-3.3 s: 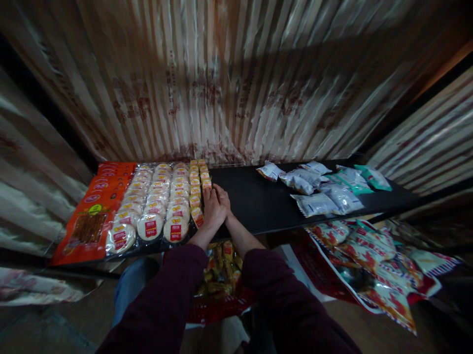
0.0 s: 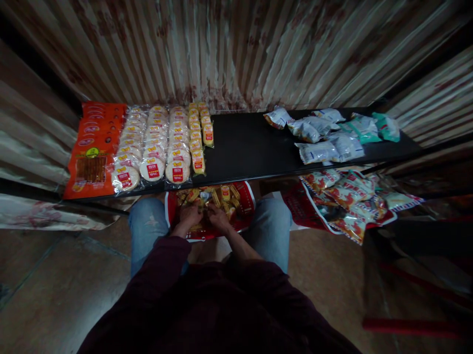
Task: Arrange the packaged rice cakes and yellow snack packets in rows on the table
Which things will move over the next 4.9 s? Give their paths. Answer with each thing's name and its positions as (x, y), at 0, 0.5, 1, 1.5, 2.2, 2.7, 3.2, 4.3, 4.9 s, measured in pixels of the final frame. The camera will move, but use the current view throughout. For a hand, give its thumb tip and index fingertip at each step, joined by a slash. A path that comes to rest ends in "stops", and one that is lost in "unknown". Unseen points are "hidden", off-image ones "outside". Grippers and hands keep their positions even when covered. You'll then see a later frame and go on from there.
yellow snack packet: hidden (203, 208) (206, 206) (204, 205) (203, 206) (200, 205) (200, 207) (211, 204) (221, 192)
left hand: (200, 214)/(200, 203) (197, 209)/(200, 204) (201, 214)/(203, 209) (204, 215)/(204, 211) (202, 213)/(198, 209) (202, 210)/(200, 207) (200, 211)/(200, 207) (209, 214)/(208, 208) (217, 206)/(218, 193)

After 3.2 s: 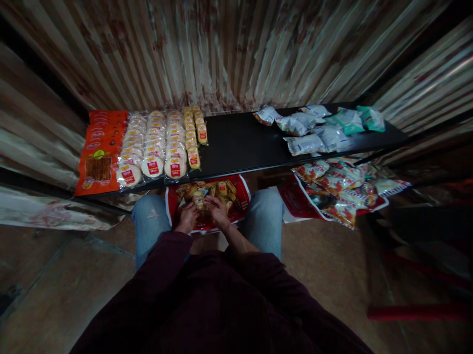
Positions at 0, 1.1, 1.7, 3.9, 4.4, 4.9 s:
yellow snack packet: (199, 202) (208, 197) (216, 184) (204, 137) (206, 143) (205, 144)
left hand: (198, 204)/(198, 201) (206, 206)/(205, 201) (212, 196)/(213, 185) (213, 147)/(207, 140) (217, 156)/(214, 148) (216, 200)/(219, 191)
right hand: (205, 202)/(205, 198) (206, 203)/(206, 199) (219, 192)/(219, 184) (208, 133)/(205, 130) (216, 144)/(213, 142) (217, 190)/(211, 182)

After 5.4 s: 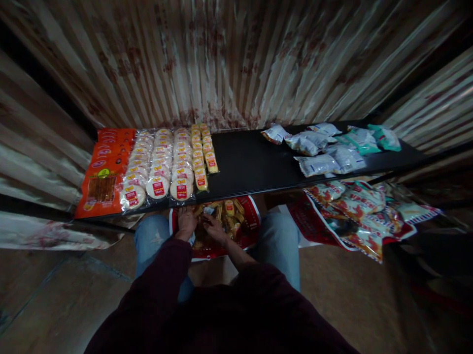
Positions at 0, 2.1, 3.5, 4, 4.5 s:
left hand: (191, 216)/(191, 206) (196, 218)/(205, 216) (209, 229)/(207, 221) (210, 227)/(207, 220) (206, 225)/(205, 221)
right hand: (205, 224)/(203, 216) (207, 228)/(209, 218) (213, 223)/(213, 216) stops

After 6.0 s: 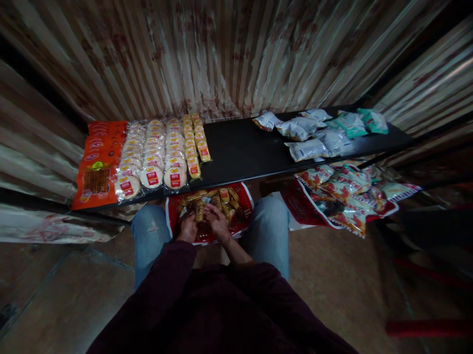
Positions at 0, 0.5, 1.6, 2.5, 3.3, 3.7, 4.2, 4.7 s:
yellow snack packet: (200, 211) (204, 205) (221, 198) (217, 167) (208, 158) stops
right hand: (206, 212)/(205, 206) (207, 211)/(205, 206) (224, 206)/(224, 195) (219, 174)/(218, 164) (215, 167)/(211, 159) (214, 166)/(209, 159) (215, 150)/(210, 149) (213, 148)/(207, 147)

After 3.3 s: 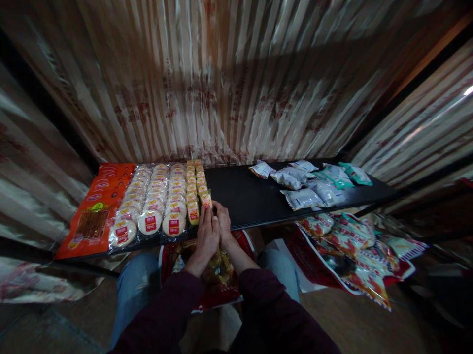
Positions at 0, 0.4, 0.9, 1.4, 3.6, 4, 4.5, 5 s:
left hand: (213, 218)/(210, 208) (216, 220)/(213, 210) (215, 224)/(214, 210) (214, 224)/(214, 210) (195, 258)/(195, 248) (203, 268)/(208, 253) unknown
right hand: (213, 213)/(210, 204) (213, 212)/(208, 204) (214, 197)/(209, 194) (212, 195)/(207, 192) (202, 252)/(202, 244) (211, 262)/(209, 260) (208, 269)/(204, 267) (209, 267)/(205, 268)

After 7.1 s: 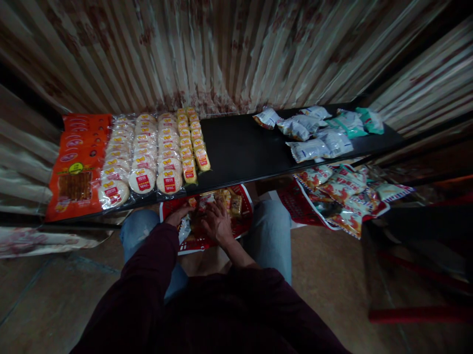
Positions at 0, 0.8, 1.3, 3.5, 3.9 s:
left hand: (198, 208)/(196, 203) (202, 208)/(206, 193) (197, 227)/(199, 213) (192, 214)/(197, 213) (195, 216)/(197, 213)
right hand: (205, 221)/(205, 213) (209, 225)/(214, 210) (210, 222)/(210, 215) (205, 215)/(205, 204) (206, 217)/(203, 209)

